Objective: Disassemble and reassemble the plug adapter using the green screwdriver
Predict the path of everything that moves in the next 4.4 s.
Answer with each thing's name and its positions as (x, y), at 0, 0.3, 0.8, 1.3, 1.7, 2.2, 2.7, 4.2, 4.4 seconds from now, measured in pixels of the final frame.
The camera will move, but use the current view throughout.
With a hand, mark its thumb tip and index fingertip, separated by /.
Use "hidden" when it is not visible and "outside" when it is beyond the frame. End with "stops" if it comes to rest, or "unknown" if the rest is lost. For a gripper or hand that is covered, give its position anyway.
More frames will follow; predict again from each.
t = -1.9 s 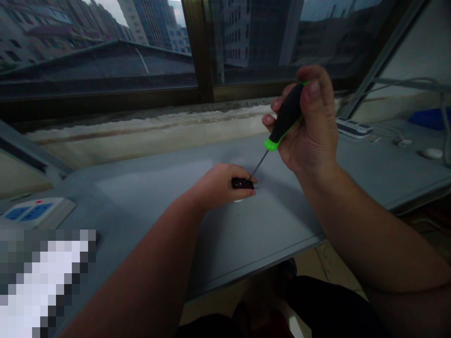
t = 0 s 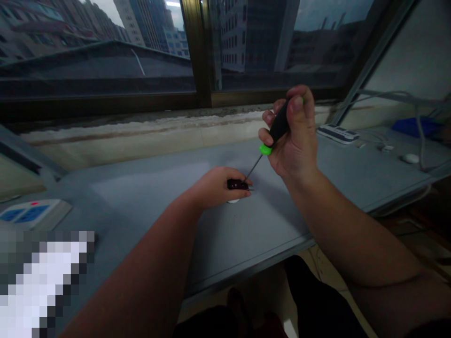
green and black screwdriver: (271, 140) (269, 138) (270, 137) (271, 136) (270, 136) (273, 136) (267, 134) (258, 132) (260, 133)
right hand: (293, 97)/(285, 94) (296, 91)/(280, 89) (292, 97)/(294, 97) (302, 94)/(290, 93) (294, 98)/(287, 94) (299, 98)/(291, 95) (286, 102)/(285, 81) (286, 80)/(268, 83) (278, 87)/(271, 85)

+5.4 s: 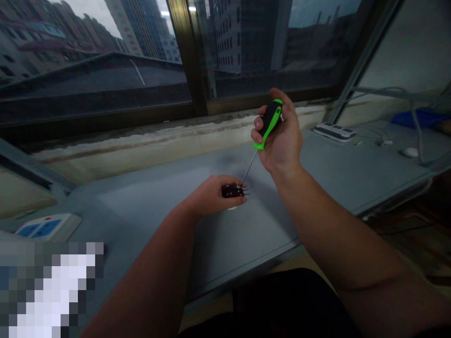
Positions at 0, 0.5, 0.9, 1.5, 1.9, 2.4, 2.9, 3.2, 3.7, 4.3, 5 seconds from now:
green and black screwdriver: (262, 139) (264, 144) (264, 144) (264, 146) (266, 145) (267, 145) (271, 142) (278, 138) (262, 146) (254, 154) (248, 158)
dark plug adapter body: (233, 191) (230, 190) (232, 190) (230, 191) (219, 173) (218, 177) (223, 177) (229, 184) (232, 190) stops
white round bulb socket: (231, 207) (230, 203) (229, 200) (229, 200) (227, 179) (222, 169) (235, 174) (238, 181) (243, 191) stops
left hand: (246, 202)/(246, 191) (236, 193)/(239, 193) (235, 182)/(235, 184) (222, 173)/(225, 175) (224, 169)/(222, 170) (225, 177)/(222, 162) (235, 183)/(234, 162) (241, 193)/(243, 176) (248, 204)/(249, 187) stops
right hand: (289, 95)/(275, 96) (290, 93)/(280, 103) (290, 94)/(280, 106) (290, 98)/(278, 113) (288, 104)/(283, 114) (293, 105)/(285, 116) (310, 95)/(295, 110) (319, 86)/(302, 100) (284, 91)/(276, 108) (270, 110)/(270, 119) (247, 129)/(256, 120)

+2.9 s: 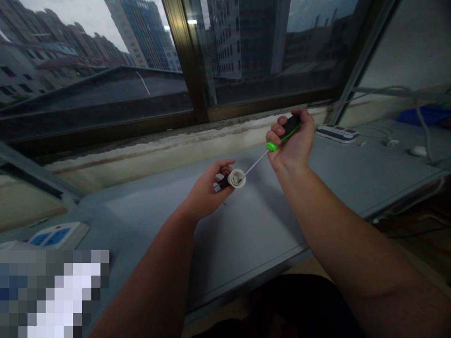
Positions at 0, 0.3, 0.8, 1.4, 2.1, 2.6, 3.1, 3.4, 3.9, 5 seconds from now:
green and black screwdriver: (272, 146) (277, 143) (262, 151) (254, 160) (247, 164) (251, 160) (249, 159) stops
dark plug adapter body: (225, 182) (231, 190) (234, 195) stops
white round bulb socket: (237, 178) (241, 186) (245, 196) (247, 197) stops
left hand: (237, 188)/(236, 167) (243, 198)/(245, 180) (251, 209)/(251, 192) (251, 210)/(252, 192) (252, 209)/(251, 193) (252, 209)/(254, 192) stops
right hand: (308, 99)/(294, 114) (316, 91)/(300, 105) (280, 98)/(274, 114) (266, 118)/(268, 125) (245, 137)/(254, 127) (268, 116)/(250, 122) (277, 111)/(252, 117) (256, 120)/(259, 120) (264, 117)/(249, 120) (266, 112)/(242, 119)

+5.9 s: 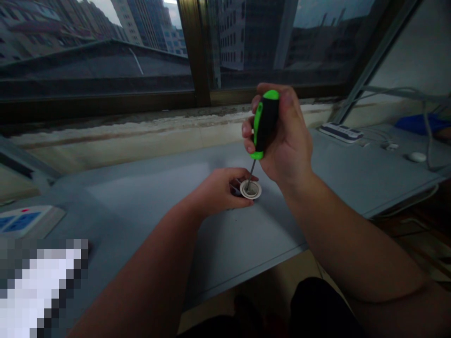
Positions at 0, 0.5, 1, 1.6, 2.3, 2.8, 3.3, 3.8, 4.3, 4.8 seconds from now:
green and black screwdriver: (260, 140) (260, 140) (263, 144) (270, 142) (264, 149) (263, 155) (256, 148) stops
white round bulb socket: (250, 190) (251, 189) (250, 190) (250, 193) (246, 193) (245, 191) (241, 187) stops
left hand: (252, 204)/(258, 184) (253, 204)/(258, 185) (253, 204)/(259, 184) (251, 205)/(259, 185) (250, 204)/(250, 191) (249, 203)/(248, 188) stops
right hand: (288, 86)/(269, 93) (288, 86)/(261, 94) (309, 73)/(260, 95) (336, 71)/(269, 96) (330, 76)/(259, 111) (270, 114)/(263, 123) (274, 95)/(263, 109) (283, 82)/(267, 106) (284, 79)/(256, 119) (278, 90)/(266, 110)

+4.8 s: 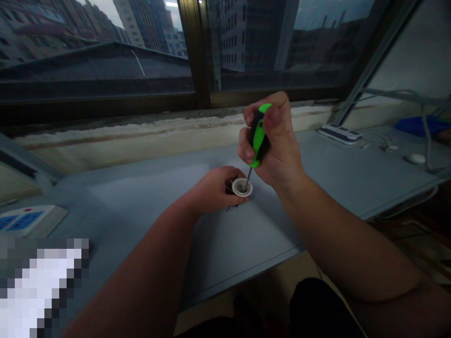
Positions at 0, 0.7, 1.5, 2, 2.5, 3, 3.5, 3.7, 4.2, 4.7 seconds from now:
green and black screwdriver: (256, 149) (255, 145) (259, 147) (254, 145) (261, 146) (260, 145) (262, 145) (257, 147) (307, 128) (250, 171)
right hand: (273, 95)/(263, 113) (278, 86)/(253, 108) (277, 92)/(271, 106) (277, 88)/(260, 109) (292, 81)/(255, 107) (288, 83)/(257, 107) (290, 85)/(272, 110) (288, 83)/(253, 110) (370, 35)/(314, 91) (241, 186)/(246, 181)

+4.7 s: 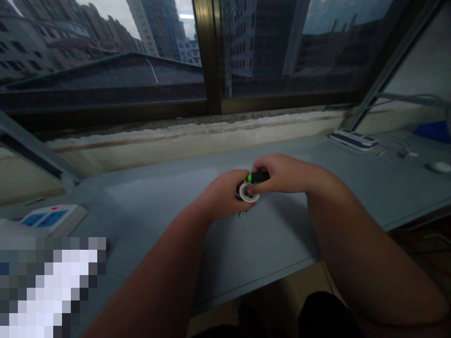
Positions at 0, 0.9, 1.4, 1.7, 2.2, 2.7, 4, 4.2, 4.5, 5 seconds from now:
green and black screwdriver: (261, 177) (266, 169) (271, 147) (314, 133) (267, 145) (263, 152) (266, 157) stops
dark plug adapter body: (240, 193) (244, 196) (243, 189) (239, 182) (226, 178) (233, 165) (241, 167) stops
white round bulb socket: (249, 192) (262, 181) (259, 187) stops
left hand: (254, 202)/(249, 193) (250, 204)/(249, 189) (249, 199)/(247, 188) (248, 191)/(246, 179) (230, 187)/(238, 173) (238, 167)/(238, 157) (248, 177)/(241, 158) (248, 179)/(240, 160) (247, 179)/(238, 162) (244, 178)/(236, 161)
right hand: (252, 191)/(257, 186) (262, 181)/(268, 179) (259, 152)/(266, 151) (348, 85)/(329, 96) (255, 148)/(260, 148) (244, 157)/(251, 158) (242, 170)/(245, 161) (242, 172)/(246, 163) (242, 174)/(247, 165) (243, 170)/(249, 163)

